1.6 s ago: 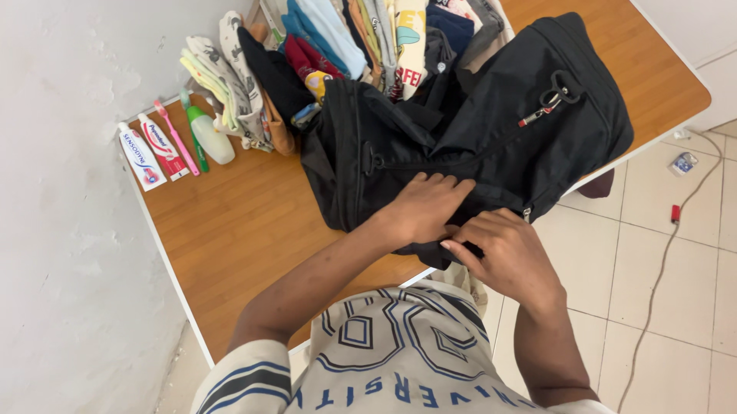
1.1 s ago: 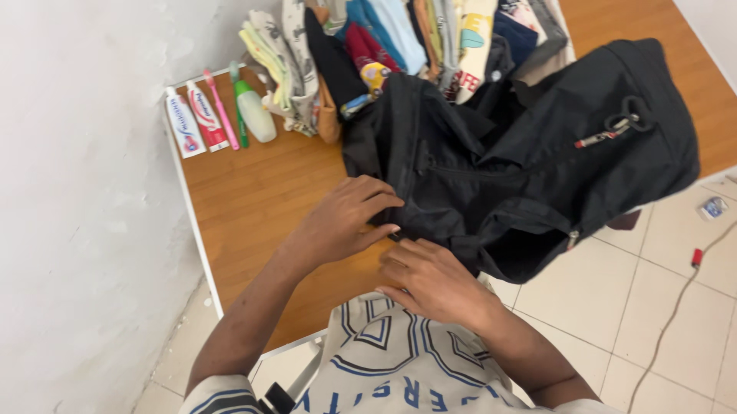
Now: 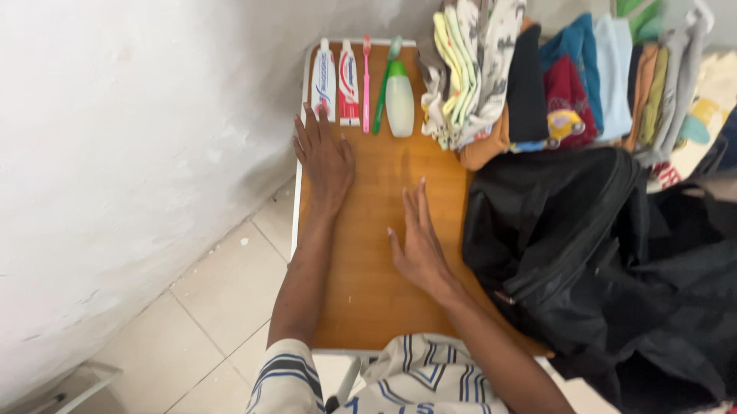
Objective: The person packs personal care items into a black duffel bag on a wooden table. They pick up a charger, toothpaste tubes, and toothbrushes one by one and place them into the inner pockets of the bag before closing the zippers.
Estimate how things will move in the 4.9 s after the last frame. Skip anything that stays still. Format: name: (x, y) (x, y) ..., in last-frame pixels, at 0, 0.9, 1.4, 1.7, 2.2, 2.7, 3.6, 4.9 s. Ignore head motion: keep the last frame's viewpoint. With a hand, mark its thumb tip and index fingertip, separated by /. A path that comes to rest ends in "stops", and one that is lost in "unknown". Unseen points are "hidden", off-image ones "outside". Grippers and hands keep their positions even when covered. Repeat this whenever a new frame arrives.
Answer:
white and blue Sensodyne toothpaste tube: (324, 83) (316, 85) (320, 97) (328, 113) (347, 129) (368, 156) (510, 215) (685, 374)
left hand: (342, 142)/(322, 109) (344, 136)/(327, 117) (348, 136)/(330, 117) (346, 139)/(338, 137) (343, 139)/(336, 115) (350, 140)/(339, 121) (462, 208)/(469, 191) (619, 346)/(643, 355)
right hand: (391, 231)/(408, 187) (356, 193)/(358, 158) (355, 187)/(355, 156) (356, 181)/(356, 149) (352, 169)/(365, 138) (376, 176)/(381, 156) (546, 222)/(539, 200) (676, 400)/(713, 365)

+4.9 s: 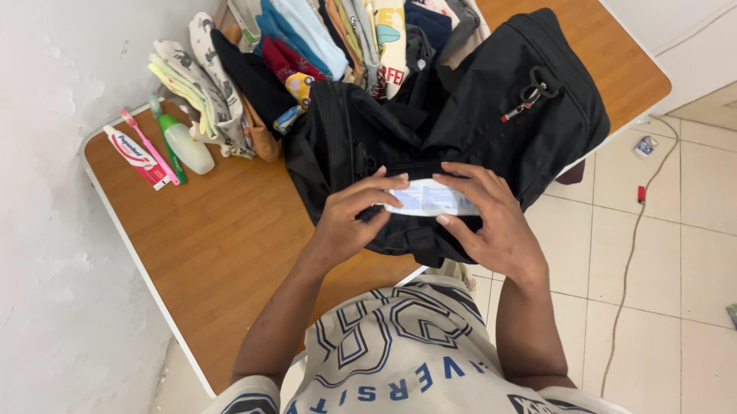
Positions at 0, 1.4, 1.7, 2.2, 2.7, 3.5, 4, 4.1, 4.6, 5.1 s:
white and blue Sensodyne toothpaste tube: (430, 198) (467, 234) (479, 225) (462, 233) (454, 229) stops
left hand: (393, 210)/(399, 205) (467, 249)/(468, 226) (469, 236)/(472, 219) (460, 240)/(442, 242) (451, 242)/(438, 245) (398, 210)/(395, 193) (325, 175)/(321, 168) (314, 176)/(307, 166) (229, 185)/(222, 181) (191, 196)/(158, 184)
right hand: (438, 219)/(437, 180) (495, 229)/(492, 221) (498, 229)/(503, 218) (466, 242)/(465, 234) (463, 232)/(460, 229) (404, 205)/(397, 166) (332, 205)/(320, 159) (311, 209)/(297, 160) (246, 246)/(228, 205) (230, 244)/(209, 216)

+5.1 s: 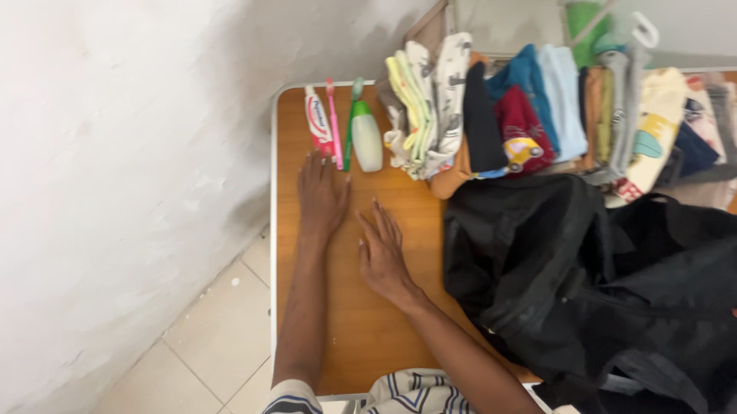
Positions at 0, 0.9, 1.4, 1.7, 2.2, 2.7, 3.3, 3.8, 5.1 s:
red and white Pepsodent toothpaste tube: (319, 122) (336, 152) (348, 180) (356, 187) (367, 206) (372, 209) (385, 228) (433, 252) (601, 320)
left hand: (348, 180)/(328, 155) (345, 179)/(342, 176) (340, 176)/(330, 156) (342, 179)/(332, 159) (350, 185)/(343, 169) (359, 201)/(348, 184) (375, 213)/(376, 211) (418, 236)/(416, 228) (584, 343)/(586, 304)
right hand: (362, 245)/(360, 213) (358, 203)/(353, 176) (351, 216)/(354, 203) (364, 216)/(365, 199) (374, 224)/(383, 199) (389, 223)/(393, 211) (400, 243)/(401, 233) (468, 268)/(463, 258) (604, 336)/(602, 322)

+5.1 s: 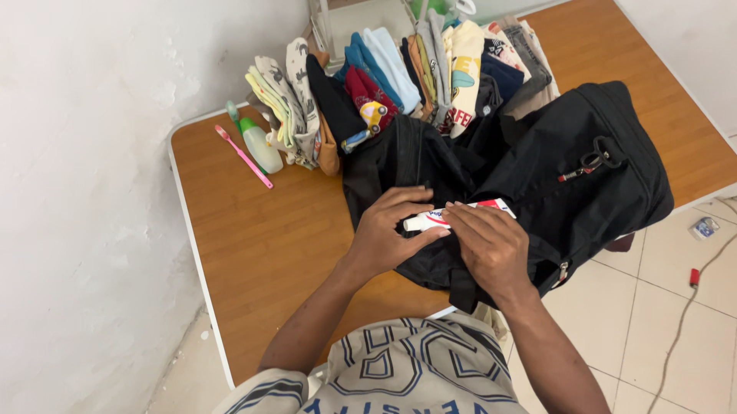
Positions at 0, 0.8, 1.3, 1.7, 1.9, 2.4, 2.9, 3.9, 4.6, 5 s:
red and white Pepsodent toothpaste tube: (458, 215) (461, 244) (480, 240) (488, 247) (485, 248) (493, 260) (508, 261) (513, 271) hidden hidden
left hand: (443, 234)/(434, 204) (450, 256)/(450, 230) (449, 238)/(448, 216) (448, 250)/(445, 226) (447, 255)/(444, 230) (463, 265)/(459, 242) (496, 272)/(490, 253) (504, 281)/(484, 283) (461, 286)/(465, 277) (465, 286)/(466, 273)
right hand: (459, 224)/(448, 212) (496, 253)/(493, 239) (520, 246)/(511, 229) (517, 258)/(519, 235) (516, 265)/(520, 240) (516, 292)/(517, 247) (531, 274)/(530, 253) (529, 266)/(520, 257) (478, 279)/(481, 277) (479, 275)/(476, 271)

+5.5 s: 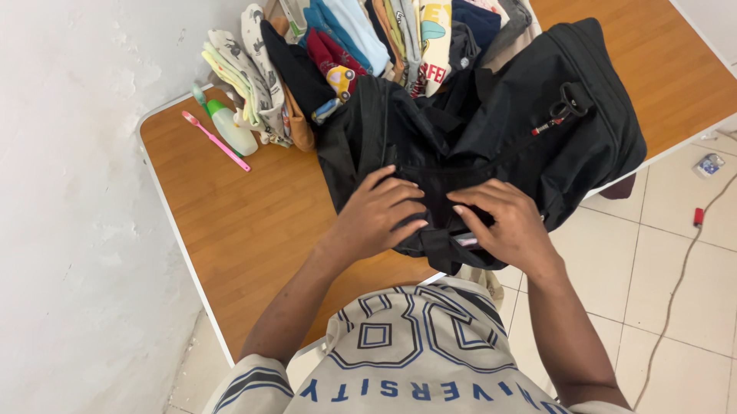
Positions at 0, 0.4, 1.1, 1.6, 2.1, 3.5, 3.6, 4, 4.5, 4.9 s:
pink toothbrush: (218, 141) (218, 141) (218, 141) (218, 141) (212, 148) (227, 152) (231, 151) (271, 140) (308, 142) (327, 148)
left hand: (423, 225)/(419, 211) (372, 198)/(365, 186) (213, 179)/(210, 173) (215, 162)/(206, 155) (223, 164)/(216, 154) (230, 163)/(219, 147) (231, 163)/(221, 146) (255, 168)/(257, 150) (301, 173)/(291, 154) (306, 176)/(297, 165)
right hand: (457, 209)/(453, 197) (380, 215)/(378, 158) (252, 200)/(241, 168) (246, 182)/(231, 162) (237, 175)/(227, 160) (241, 184)/(241, 170) (244, 170)/(247, 153) (269, 140)/(287, 112) (306, 123)/(317, 100) (340, 125)/(358, 97)

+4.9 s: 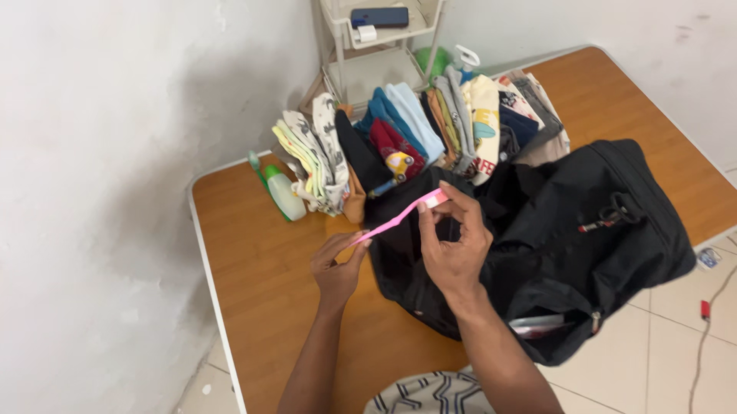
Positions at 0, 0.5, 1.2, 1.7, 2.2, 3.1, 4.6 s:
pink toothbrush: (397, 219) (458, 225) (498, 240) (519, 262) (539, 271) (593, 293) (551, 296)
left hand: (371, 240)/(365, 230) (417, 244)/(414, 230) (461, 268)/(460, 258) (479, 278)/(481, 264) (501, 292)/(503, 274) (523, 313)/(522, 295) (510, 312)/(515, 310)
right hand: (426, 205)/(447, 184) (508, 224)/(531, 200) (554, 231)/(564, 213) (575, 265)/(582, 261) (606, 262)/(618, 261) (653, 277)/(660, 264) (587, 293)/(582, 284)

